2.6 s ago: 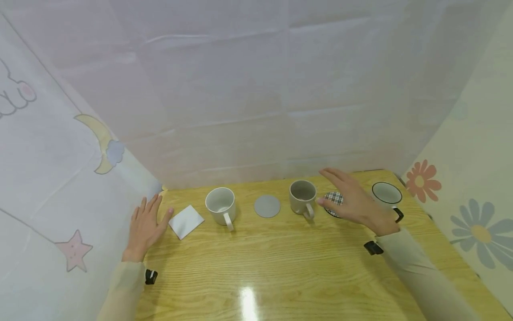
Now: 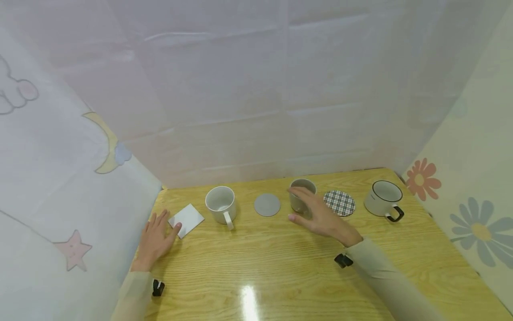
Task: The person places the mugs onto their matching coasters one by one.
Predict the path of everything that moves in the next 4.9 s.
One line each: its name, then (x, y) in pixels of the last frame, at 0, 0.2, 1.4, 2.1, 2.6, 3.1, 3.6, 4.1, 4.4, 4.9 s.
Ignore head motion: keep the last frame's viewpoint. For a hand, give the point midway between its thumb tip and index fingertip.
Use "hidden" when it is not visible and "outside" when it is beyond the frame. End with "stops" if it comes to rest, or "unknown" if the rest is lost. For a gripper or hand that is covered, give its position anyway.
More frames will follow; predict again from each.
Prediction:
left hand: (178, 219) (180, 220) (181, 227) stops
right hand: (293, 203) (290, 204) (282, 210) (275, 212) (271, 214) (267, 216) (264, 217) (260, 219) (255, 220) (250, 224)

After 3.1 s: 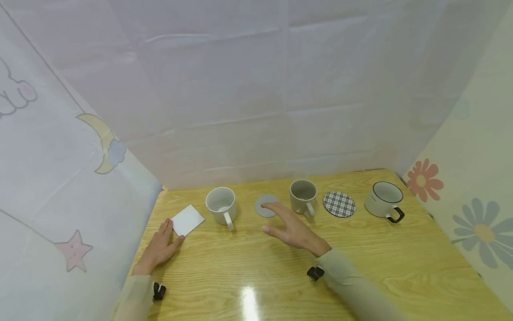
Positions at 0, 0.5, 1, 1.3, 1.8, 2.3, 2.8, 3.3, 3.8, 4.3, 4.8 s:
right hand: (267, 217) (264, 218) (260, 220) (255, 221) (250, 225) (246, 227) (242, 228) (239, 228) (236, 227) stops

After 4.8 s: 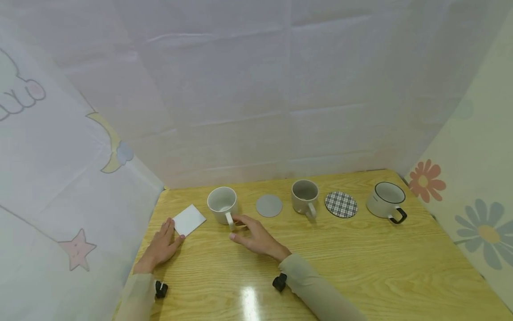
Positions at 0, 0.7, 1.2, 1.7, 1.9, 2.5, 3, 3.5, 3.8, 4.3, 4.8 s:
white mug with white handle: (223, 204) (223, 204) (223, 205) (223, 204) (223, 204) (223, 205) (222, 203) (220, 201) (216, 200) (213, 200) (209, 201)
right hand: (235, 226) (234, 227) (231, 229) (232, 227) (232, 227) (232, 226) (232, 225) (230, 225) (227, 223) (225, 221) (222, 222)

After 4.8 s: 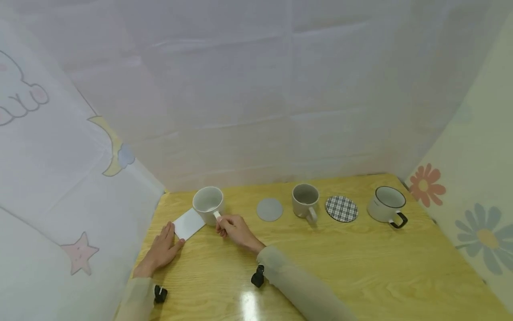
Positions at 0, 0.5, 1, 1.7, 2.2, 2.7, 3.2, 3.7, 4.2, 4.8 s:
white mug with white handle: (209, 205) (205, 204) (204, 204) (200, 204) (198, 205) (195, 206) (193, 206) (192, 206) (189, 208) (186, 210)
right hand: (222, 226) (218, 225) (216, 225) (211, 225) (209, 224) (206, 226) (205, 225) (204, 226) (200, 227) (197, 229)

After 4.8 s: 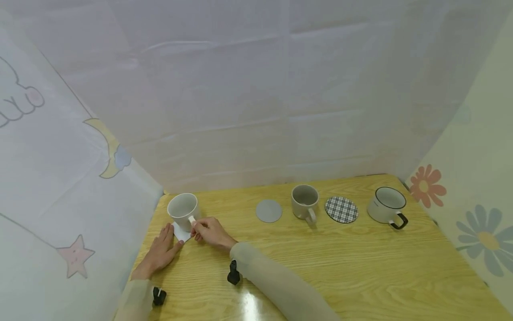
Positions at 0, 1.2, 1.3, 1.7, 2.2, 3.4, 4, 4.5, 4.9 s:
right hand: (196, 231) (189, 231) (189, 233) (188, 232) (190, 233) (200, 225) (205, 220) (210, 217) (215, 214)

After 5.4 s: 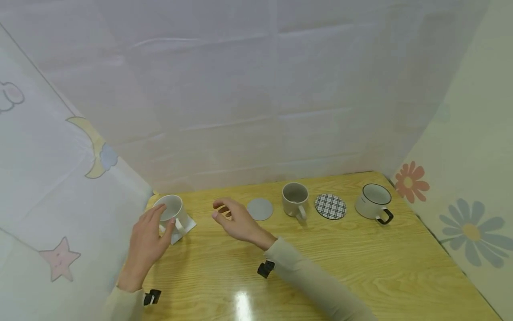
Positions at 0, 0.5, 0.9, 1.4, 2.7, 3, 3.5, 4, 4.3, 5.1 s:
left hand: (173, 214) (184, 214) (190, 211) (195, 209) (215, 208) (219, 208) (224, 208) (229, 208) (232, 209) (239, 209)
right hand: (216, 211) (228, 210) (230, 211) (238, 210) (268, 205) (275, 203) (281, 203) (288, 203) (292, 203) (300, 204)

